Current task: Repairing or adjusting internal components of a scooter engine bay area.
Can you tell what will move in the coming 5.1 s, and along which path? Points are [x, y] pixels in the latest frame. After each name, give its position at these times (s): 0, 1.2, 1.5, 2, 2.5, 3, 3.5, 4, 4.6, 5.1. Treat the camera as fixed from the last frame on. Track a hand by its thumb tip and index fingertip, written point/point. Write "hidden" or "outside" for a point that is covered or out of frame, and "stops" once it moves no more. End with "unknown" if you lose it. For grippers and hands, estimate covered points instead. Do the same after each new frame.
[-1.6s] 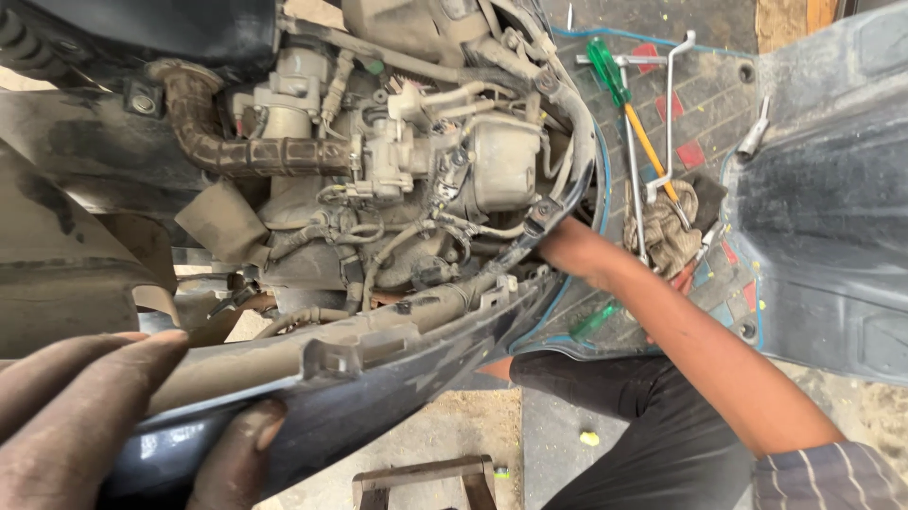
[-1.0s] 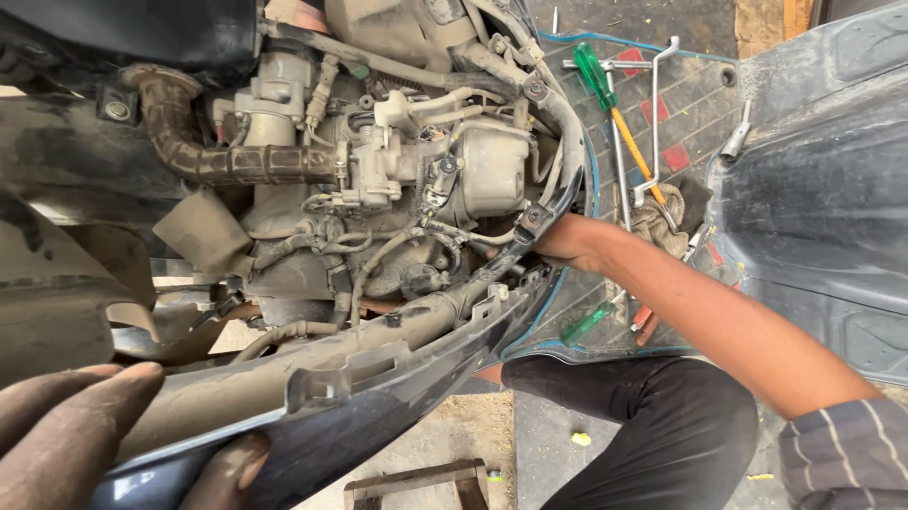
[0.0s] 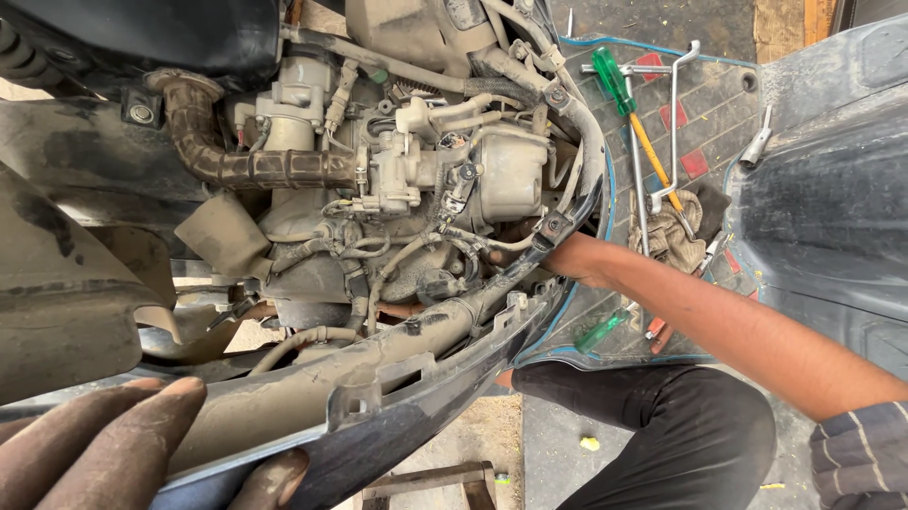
small green-handled screwdriver: [606, 327] [606, 327] [606, 327] [606, 327] [606, 327] [606, 327] [606, 327] [656, 375] [445, 264] hidden
dark blue scooter side panel: [380, 442] [455, 432] [475, 422] [450, 421] [440, 442] [463, 446] [406, 447] [298, 413] stops
left hand: [248, 440]/[186, 380] [327, 474]/[248, 388] [318, 475]/[245, 393] [325, 470]/[260, 386] [308, 452]/[244, 391] [320, 429]/[284, 360] [403, 462]/[392, 381] outside/[602, 402] [395, 289]/[442, 238] [370, 266]/[433, 238]
right hand: [489, 258]/[484, 256] [518, 266]/[521, 251] [523, 267]/[527, 251] [523, 260]/[523, 243] [521, 259]/[515, 261] [525, 260]/[520, 248] [603, 290]/[592, 258] [642, 361]/[639, 328] [551, 259]/[551, 246] [489, 270]/[487, 261]

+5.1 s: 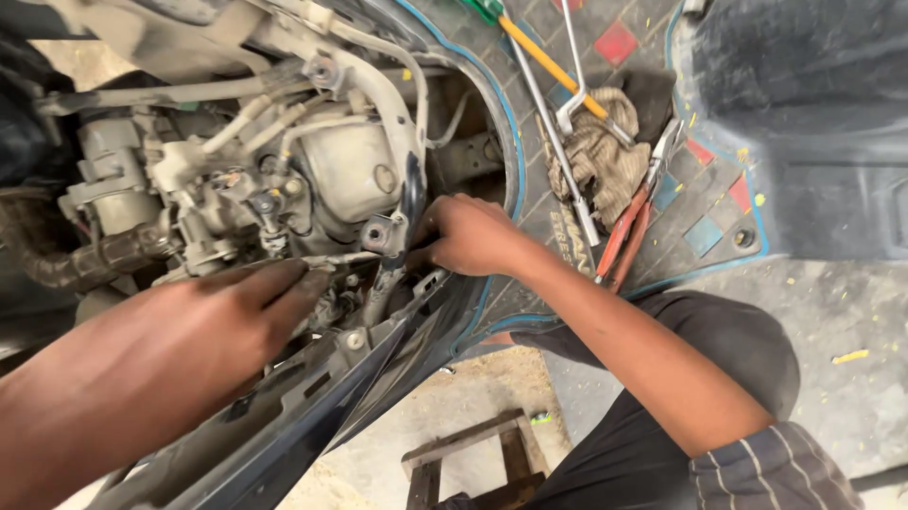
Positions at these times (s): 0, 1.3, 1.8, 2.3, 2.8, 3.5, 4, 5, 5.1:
small green-handled screwdriver: hidden hidden [324, 294] [329, 286] [335, 278] [359, 291] [380, 263] [335, 302] [363, 303]
left hand: [210, 346]/[298, 273] [314, 317]/[303, 323] [295, 337]/[297, 280] [310, 287]/[335, 260] [346, 284]/[328, 265] [297, 298]/[378, 290] [326, 299]/[359, 281] [353, 300]/[328, 270] [358, 310]/[341, 297]
right hand: [411, 264]/[415, 250] [410, 266]/[413, 250] [411, 265]/[418, 246] [414, 269]/[412, 248] [430, 256]/[409, 238] [426, 267]/[423, 242] [436, 260]/[422, 242] [420, 270]/[424, 246] [426, 264]/[430, 237]

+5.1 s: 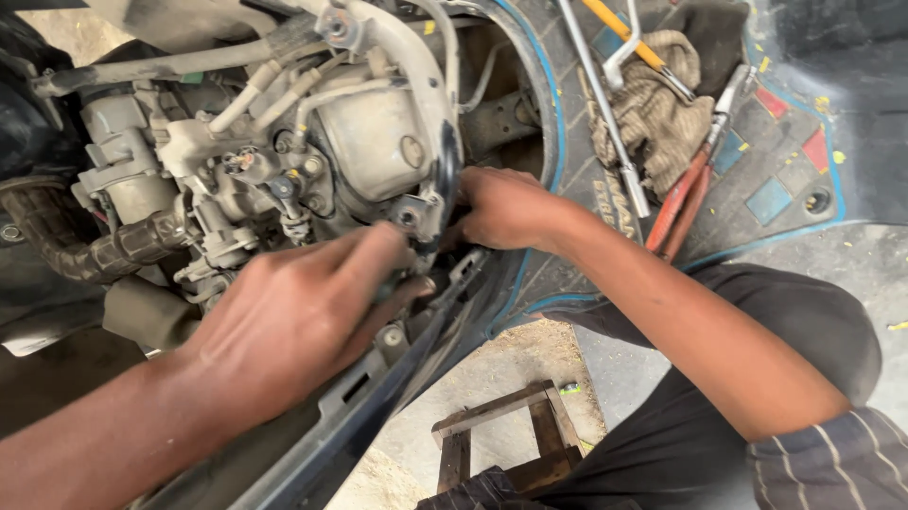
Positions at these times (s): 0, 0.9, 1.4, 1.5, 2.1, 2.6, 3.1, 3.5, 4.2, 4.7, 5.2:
left hand: [387, 290]/[368, 276] [205, 234]/[230, 144] [292, 243]/[327, 169] [303, 248]/[332, 171] [297, 241]/[333, 180] [314, 253]/[369, 209] [315, 256]/[313, 266] [307, 265]/[299, 266] [299, 272]/[317, 259] [285, 258]/[303, 230] [253, 252]/[233, 230]
right hand: [456, 239]/[460, 209] [551, 239]/[543, 219] [541, 251]/[519, 213] [528, 251]/[510, 215] [493, 245]/[498, 203] [523, 244]/[500, 211] [526, 253]/[505, 215] [496, 254]/[482, 216] [510, 238]/[506, 206] [483, 255]/[465, 228] [491, 240]/[479, 220]

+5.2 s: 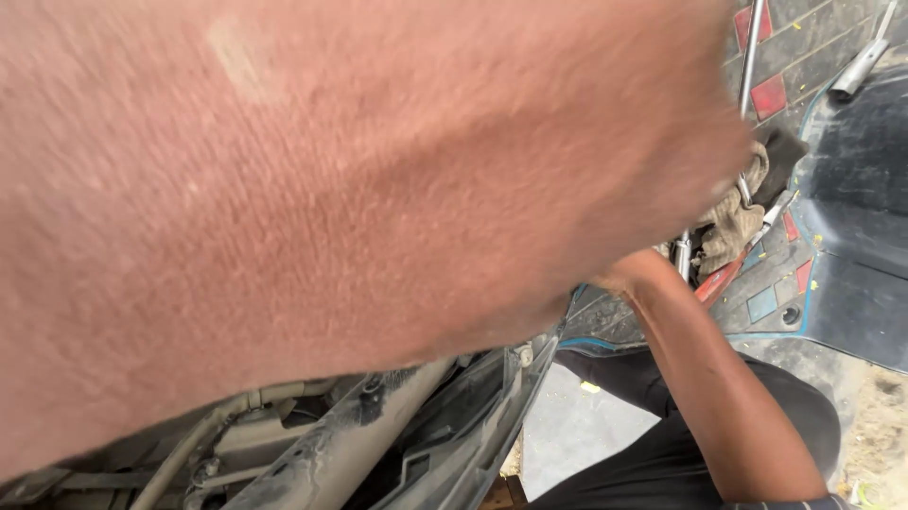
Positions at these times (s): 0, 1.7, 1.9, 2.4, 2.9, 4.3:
small green-handled screwdriver: hidden [399, 129] [387, 137] [332, 171] [208, 248] [602, 174]
left hand: [440, 200]/[418, 164] [44, 252]/[26, 202] unknown
right hand: [533, 241]/[522, 217] [513, 234]/[506, 185] [520, 226]/[514, 192] [493, 224]/[489, 202] [496, 216]/[493, 194] [606, 150]/[606, 153]

